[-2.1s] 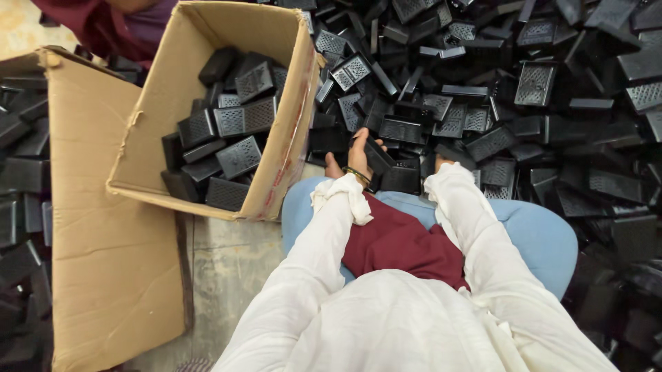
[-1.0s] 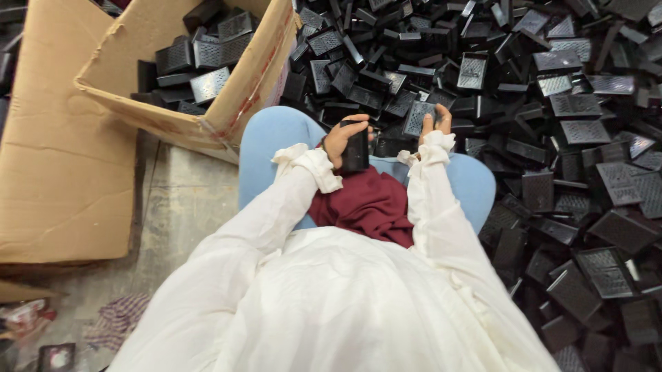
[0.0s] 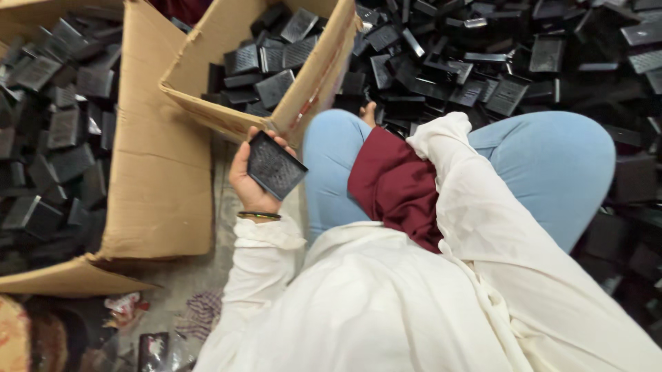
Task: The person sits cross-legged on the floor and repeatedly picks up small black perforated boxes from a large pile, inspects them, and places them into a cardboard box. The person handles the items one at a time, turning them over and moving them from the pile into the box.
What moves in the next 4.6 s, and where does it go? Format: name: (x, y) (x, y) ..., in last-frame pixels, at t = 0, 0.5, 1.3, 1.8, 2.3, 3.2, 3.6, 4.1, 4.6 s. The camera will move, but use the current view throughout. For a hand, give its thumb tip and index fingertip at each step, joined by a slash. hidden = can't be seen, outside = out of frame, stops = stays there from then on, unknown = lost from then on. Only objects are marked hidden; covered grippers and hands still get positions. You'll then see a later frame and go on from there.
black perforated plastic box: (275, 165) (307, 156) (442, 121) (429, 112) (426, 109) (401, 153) (400, 104) (418, 121) (410, 135)
left hand: (243, 146)/(252, 130) (280, 127)/(290, 109) (442, 116)/(446, 115) (425, 108)/(428, 105) (424, 102)/(424, 99) (397, 149)/(398, 145) (396, 103)/(396, 101) (409, 107)/(411, 111) (393, 103)/(414, 112)
right hand: (437, 141)/(437, 130) (448, 141)/(449, 127) (498, 170)/(516, 150) (516, 252)/(533, 239) (515, 222)/(529, 208) (539, 141)/(544, 127) (479, 106)/(487, 95) (408, 132)/(429, 106) (406, 151)/(414, 129)

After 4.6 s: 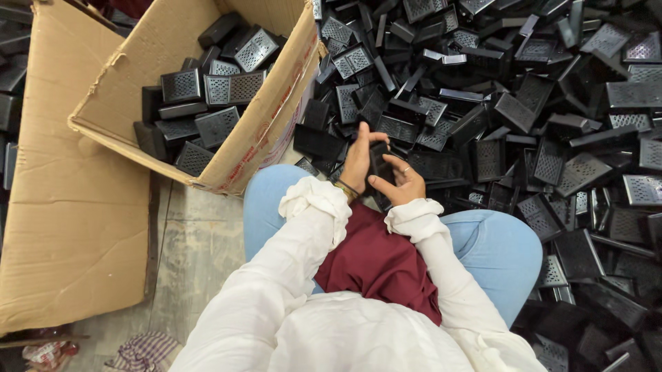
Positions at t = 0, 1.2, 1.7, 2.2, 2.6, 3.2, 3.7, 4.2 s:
black perforated plastic box: hidden hidden hidden hidden hidden (419, 164) (375, 157) (374, 162)
right hand: (373, 181)/(384, 156) (441, 180)/(445, 167) (459, 175)/(470, 159) (435, 180)/(440, 162) (376, 212)/(366, 192) (421, 152)/(432, 144) (379, 173)/(385, 160) (383, 170)/(393, 160)

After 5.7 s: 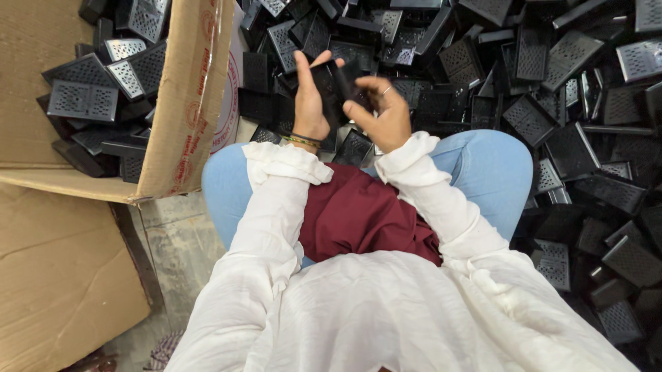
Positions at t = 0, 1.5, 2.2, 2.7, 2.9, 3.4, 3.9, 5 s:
black perforated plastic box: (339, 91) (207, 67) hidden hidden hidden hidden hidden hidden
black perforated plastic box: hidden hidden (360, 118) (361, 74) hidden hidden hidden hidden
left hand: (297, 59)/(332, 54) (188, 58)/(184, 39) (352, 76)/(372, 101) (379, 92)/(353, 45) (363, 80)/(341, 54) (185, 208)/(175, 203) (277, 137)/(264, 114) (330, 64)/(336, 70)
right hand: (348, 107)/(359, 83) (359, 113)/(360, 101) (366, 89)/(369, 84) (363, 68)/(353, 76) (372, 72)/(372, 71) (440, 94)/(441, 76) (354, 141)/(344, 136) (380, 121)/(385, 121)

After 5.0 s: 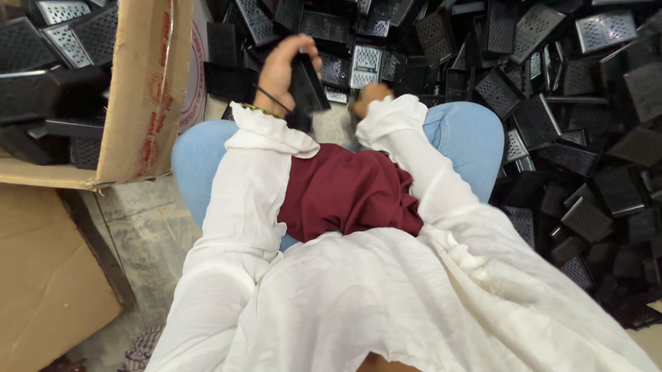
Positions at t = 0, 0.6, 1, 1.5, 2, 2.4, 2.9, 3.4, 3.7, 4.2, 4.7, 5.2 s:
black perforated plastic box: (309, 83) (326, 40) (340, 53) (318, 68) (312, 60) (331, 32) (359, 75) hidden hidden hidden hidden hidden
black perforated plastic box: hidden hidden hidden hidden hidden hidden hidden hidden hidden (285, 53) (292, 56) (301, 74)
left hand: (301, 37)/(307, 44) (314, 45)/(315, 47) (306, 36)/(323, 36) (266, 26)/(312, 20) (299, 31)/(301, 10) (333, 65)/(334, 54) (351, 98)/(354, 81) (189, 17)/(218, 19) (325, 50)/(315, 49) (292, 23)/(284, 17) (290, 23)/(281, 23) (311, 42)/(306, 37)
right hand: (353, 100)/(358, 99) (342, 80)/(368, 37) (334, 82)/(348, 38) (318, 94)/(325, 56) (331, 79)/(330, 56) (362, 57)/(357, 43) (375, 44)/(372, 32) (345, 108)/(358, 105) (337, 117)/(348, 115) (399, 85)/(410, 54) (383, 91)/(384, 75) (382, 66)/(385, 60)

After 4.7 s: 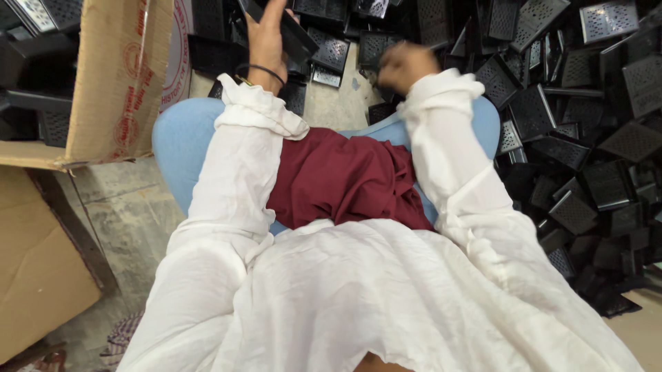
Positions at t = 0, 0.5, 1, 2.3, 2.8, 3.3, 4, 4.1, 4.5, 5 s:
black perforated plastic box: (283, 31) (292, 46) (314, 43) (323, 9) outside outside stops
black perforated plastic box: hidden hidden hidden hidden hidden hidden outside (330, 5) (318, 25) (295, 41)
left hand: outside (304, 17)/(300, 11) (312, 15)/(318, 19) (313, 13)/(318, 3) outside (309, 17)/outside outside/(283, 6) outside/(305, 12) (299, 1)/(308, 22) outside
right hand: (379, 73)/(381, 57) (379, 47)/(382, 41) (319, 74)/(328, 46) (345, 42)/(344, 31) (356, 48)/(367, 33) (357, 21)/(367, 20) (324, 16)/outside (337, 21)/(340, 2) (309, 54)/(329, 13) (296, 68)/(300, 34)

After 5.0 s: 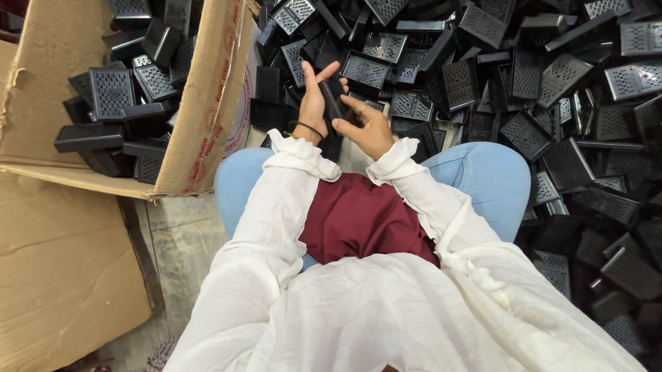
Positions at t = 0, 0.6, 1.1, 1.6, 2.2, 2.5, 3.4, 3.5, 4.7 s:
black perforated plastic box: (337, 103) (323, 107) (348, 92) (220, 55) hidden hidden hidden hidden hidden
black perforated plastic box: hidden hidden hidden hidden (379, 93) (341, 98) (321, 99) (323, 98) (353, 104)
left hand: (302, 61)/(341, 64) (285, 60)/(328, 68) (322, 55)/(327, 84) (202, 64)/(223, 34) (344, 76)/(348, 99) (336, 68)/(335, 64) (305, 63)/(312, 68) (306, 62)/(314, 67) (338, 72)/(352, 68)
right hand: (337, 125)/(342, 98) (330, 140)/(341, 104) (357, 105)/(358, 92) (369, 106)/(371, 102) (370, 121)/(371, 114) (389, 116)/(389, 105) (408, 106)/(425, 84) (406, 130)/(424, 98) (359, 111)/(368, 93)

